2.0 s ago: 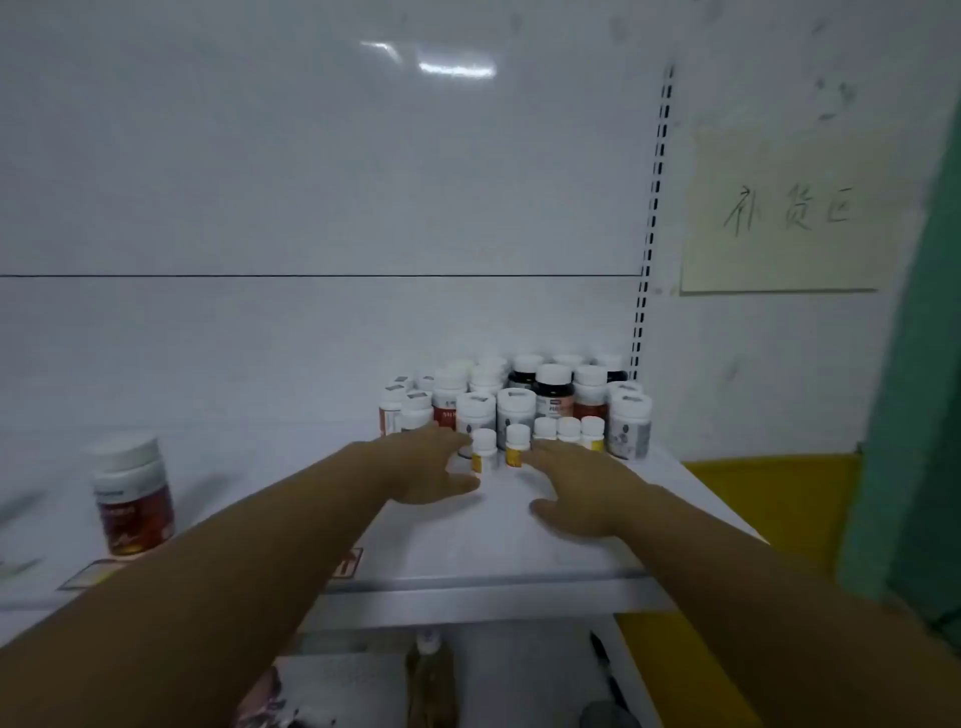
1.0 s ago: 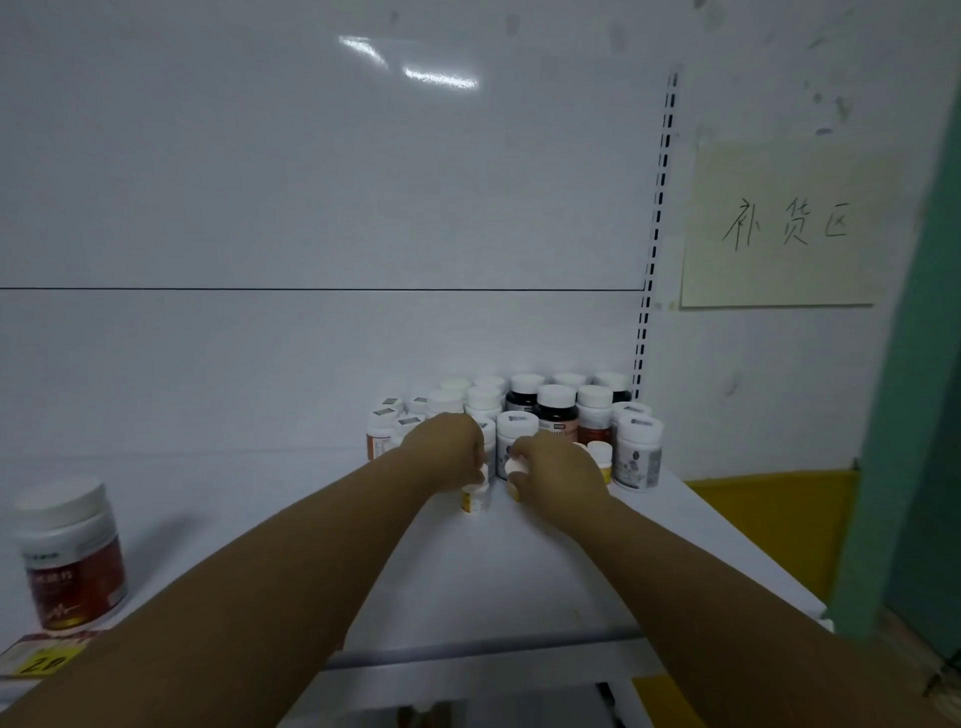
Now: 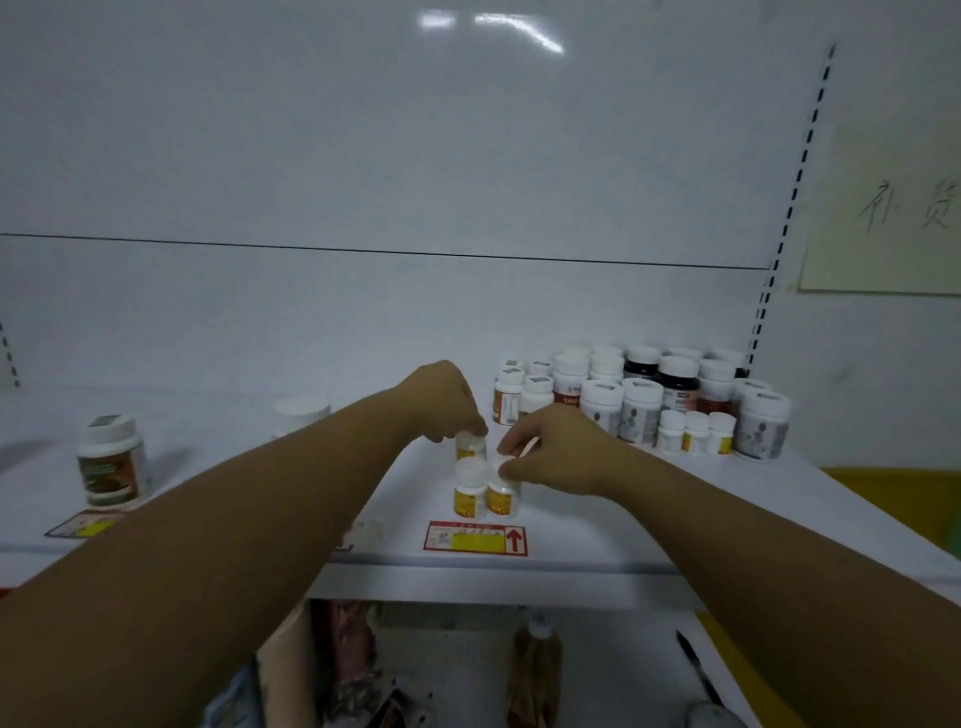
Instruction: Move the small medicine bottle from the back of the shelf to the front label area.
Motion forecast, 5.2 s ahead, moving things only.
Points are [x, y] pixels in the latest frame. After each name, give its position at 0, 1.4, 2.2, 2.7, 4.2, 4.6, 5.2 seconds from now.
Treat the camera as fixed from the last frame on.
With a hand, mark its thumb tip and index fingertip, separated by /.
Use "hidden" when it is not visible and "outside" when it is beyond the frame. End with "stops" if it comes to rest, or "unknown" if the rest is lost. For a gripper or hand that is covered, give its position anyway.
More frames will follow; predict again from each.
small white bottle with yellow label: [670, 431] [675, 429] [674, 453] [489, 403] [470, 441] stops
small white bottle with yellow label: [695, 432] [693, 435] [712, 457] [538, 442] [499, 456] stops
small white bottle with yellow label: [721, 434] [721, 434] [721, 434] [721, 434] [724, 434] [716, 416] [505, 438]
medium white bottle with gray print: [761, 425] [761, 425] [761, 425] [761, 425] [758, 424] [768, 401] [554, 405]
left hand: [487, 427]/[470, 419] [674, 425]/[679, 430] [694, 428]/[669, 430] [505, 383]/[484, 378] [742, 427]/[735, 416] [733, 399]/[722, 390] [517, 415]/[513, 406]
right hand: [499, 464]/[495, 443] [691, 423]/[688, 416] [711, 440]/[695, 429] [534, 427]/[532, 416] [764, 408]/[770, 393] [762, 389]/[778, 375] [551, 385]/[545, 366]

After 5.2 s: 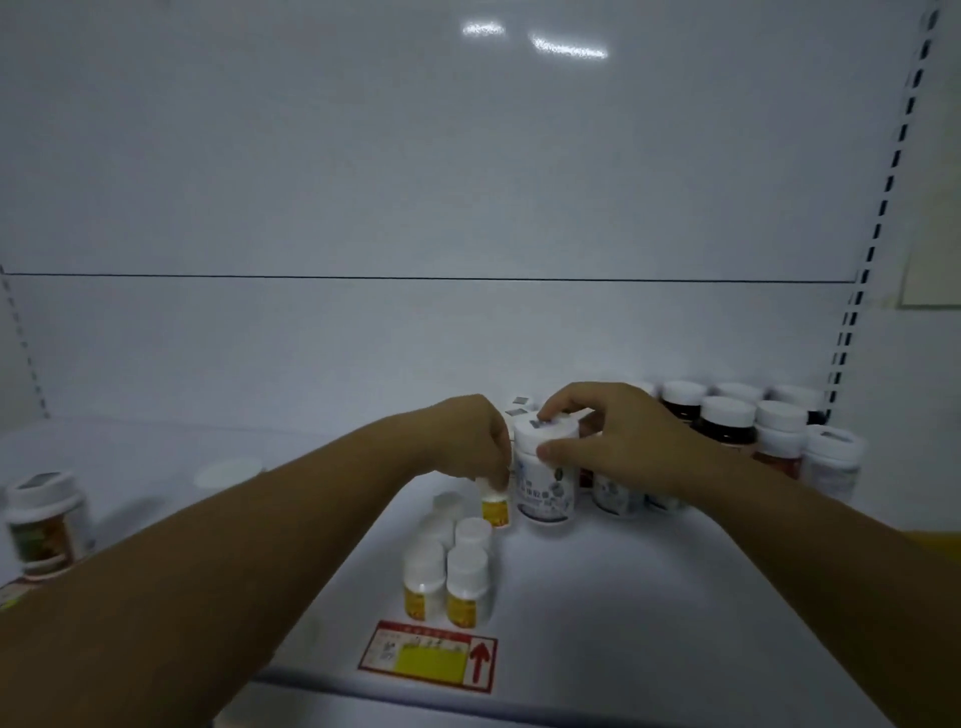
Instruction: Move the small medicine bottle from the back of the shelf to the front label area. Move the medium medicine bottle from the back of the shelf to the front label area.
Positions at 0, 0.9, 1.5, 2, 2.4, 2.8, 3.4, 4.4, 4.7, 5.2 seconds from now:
small white bottle with yellow label: [494, 503] hidden hidden hidden hidden hidden hidden hidden hidden [487, 539]
medium white bottle with gray print: [545, 471] [423, 535] [8, 717] outside outside outside stops
left hand: [504, 478]/[503, 464] [405, 490]/[420, 442] outside/[2, 588] outside outside outside [18, 427]/[94, 377] [579, 495]/[593, 448] [602, 437]/[642, 425] [626, 466]/[634, 432]
right hand: [539, 446]/[534, 420] [416, 477]/[403, 457] outside outside outside outside outside/[64, 418] [637, 680]/[651, 568] [687, 552]/[684, 479] [654, 451]/[665, 430]

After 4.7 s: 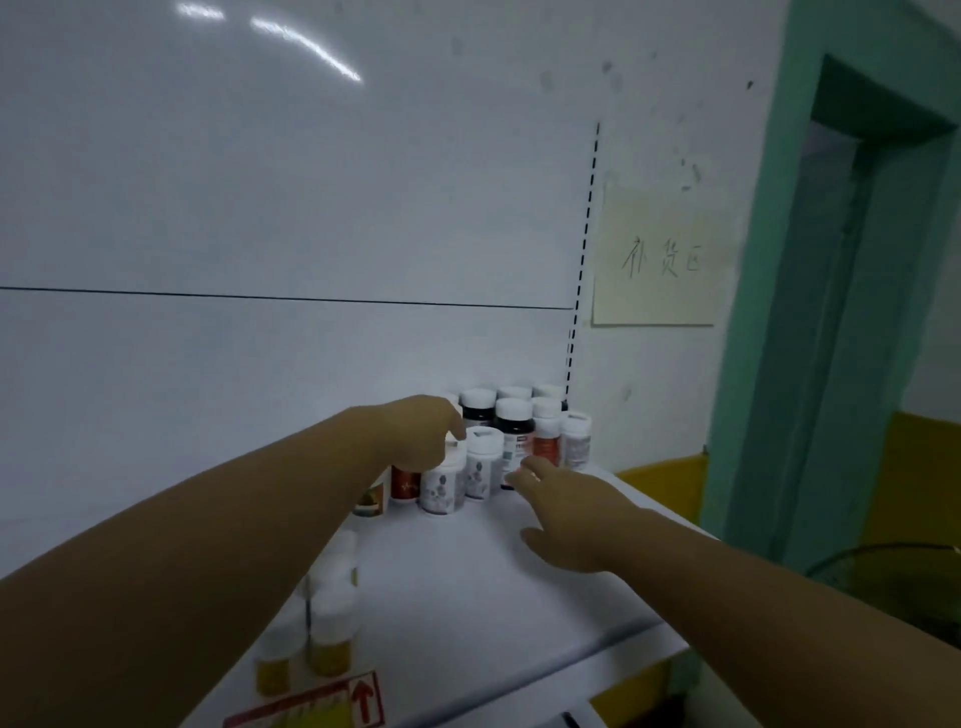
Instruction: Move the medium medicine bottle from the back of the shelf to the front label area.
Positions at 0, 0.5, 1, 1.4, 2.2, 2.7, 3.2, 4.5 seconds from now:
medium white bottle with gray print: [441, 479] [442, 479] [446, 486] [317, 509] hidden hidden outside hidden
medium white bottle with gray print: [482, 462] [488, 465] [508, 477] [424, 484] hidden hidden outside hidden
left hand: [437, 444]/[463, 429] [455, 467]/[454, 436] [476, 457]/[449, 439] [363, 435]/[328, 442] unknown
right hand: [515, 523]/[502, 466] [474, 449]/[476, 431] [487, 454]/[486, 437] [403, 431]/[392, 432] unknown

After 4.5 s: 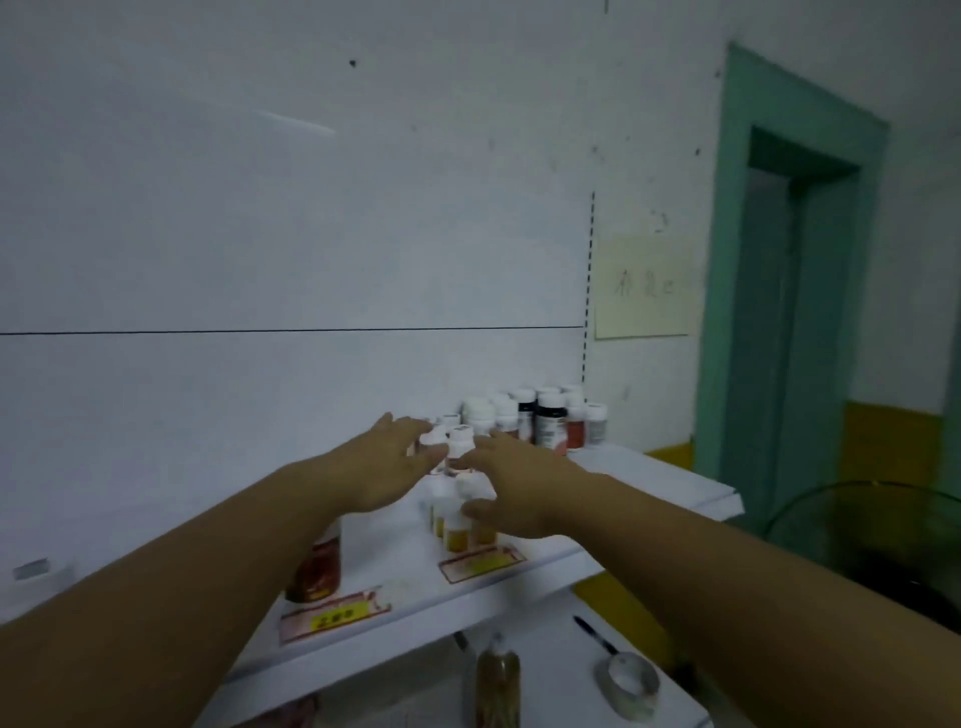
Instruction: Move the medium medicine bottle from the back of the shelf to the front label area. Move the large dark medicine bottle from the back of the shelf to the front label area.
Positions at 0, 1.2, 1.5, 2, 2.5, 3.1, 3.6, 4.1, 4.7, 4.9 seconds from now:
white bottle with orange-green label: hidden [424, 463] [426, 441] [327, 400] [95, 479] [51, 558] hidden hidden hidden hidden
white bottle with orange-green label: hidden [474, 454] [483, 445] [412, 401] [192, 520] [113, 591] hidden hidden hidden hidden
left hand: [447, 443]/[438, 420] [442, 436]/[421, 431] [439, 415]/[423, 411] [317, 375]/[297, 355] [97, 440]/[81, 415] [79, 535]/[81, 532] [318, 388]/[302, 374] [554, 428]/[540, 416] [532, 440]/[514, 442] [532, 444]/[506, 433]
right hand: [457, 502]/[450, 450] [462, 429]/[458, 425] [463, 422]/[458, 416] [377, 372]/[377, 368] [134, 501]/[142, 468] [77, 566]/[94, 540] [339, 393]/[335, 366] [567, 429]/[565, 419] [556, 441]/[557, 432] [556, 442]/[564, 427]

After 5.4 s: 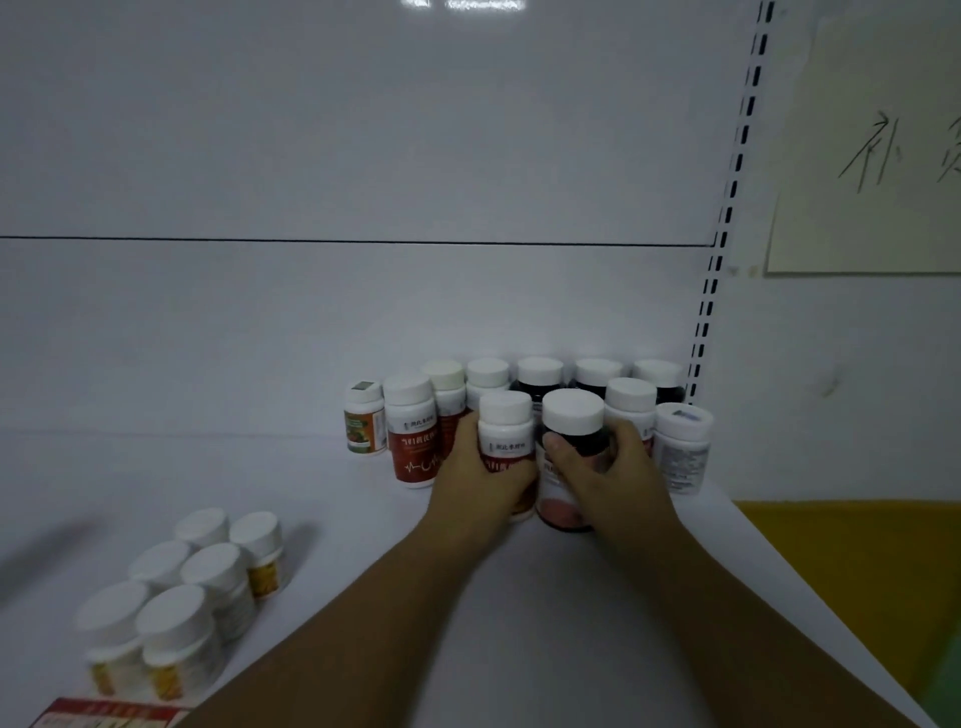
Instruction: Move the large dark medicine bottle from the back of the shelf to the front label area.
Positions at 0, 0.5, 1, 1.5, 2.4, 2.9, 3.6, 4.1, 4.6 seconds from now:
white bottle with red label: [508, 453] [503, 464] [53, 439] outside hidden hidden hidden hidden hidden
large dark bottle with pink label: [572, 459] [575, 479] [91, 458] outside outside outside outside outside outside
left hand: [535, 462]/[510, 413] [534, 417]/[508, 410] [18, 382]/[44, 355] outside outside outside outside outside outside
right hand: [545, 435]/[579, 408] [553, 403]/[564, 402] outside/[67, 334] outside outside outside outside outside outside

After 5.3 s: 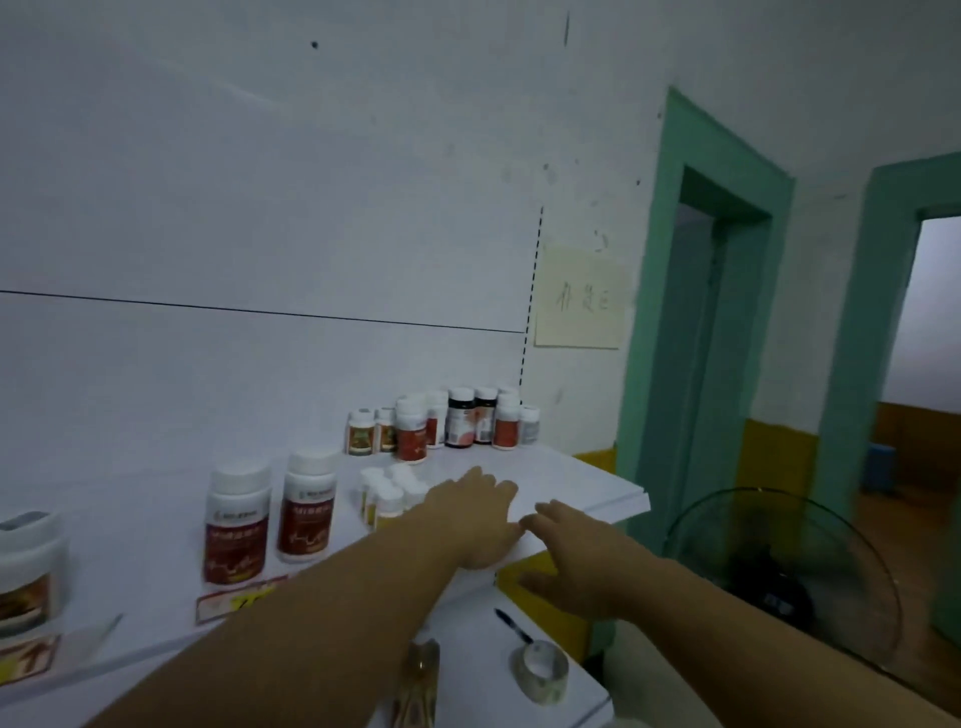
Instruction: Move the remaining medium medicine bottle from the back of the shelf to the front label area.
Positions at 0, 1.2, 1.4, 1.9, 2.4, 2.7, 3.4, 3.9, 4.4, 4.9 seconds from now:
medium white bottle with gray print: [529, 426] [533, 417] [538, 422] [536, 424] [507, 396] [440, 394] [341, 357] [230, 352] outside outside
white bottle with red label: [506, 422] [512, 417] [518, 421] [520, 424] [483, 389] [393, 395] [234, 430] [221, 469] hidden hidden
left hand: [526, 516]/[516, 473] [525, 433]/[506, 414] [526, 429]/[510, 416] [529, 401]/[512, 402] [493, 358]/[476, 361] [401, 352]/[390, 335] [244, 401]/[225, 382] [229, 439]/[207, 442] outside outside
right hand: [512, 571]/[512, 508] [522, 417]/[525, 410] [530, 407]/[530, 407] [532, 404]/[526, 402] [501, 366]/[495, 369] [438, 354]/[415, 358] [337, 313]/[321, 315] [220, 313]/[211, 313] outside outside

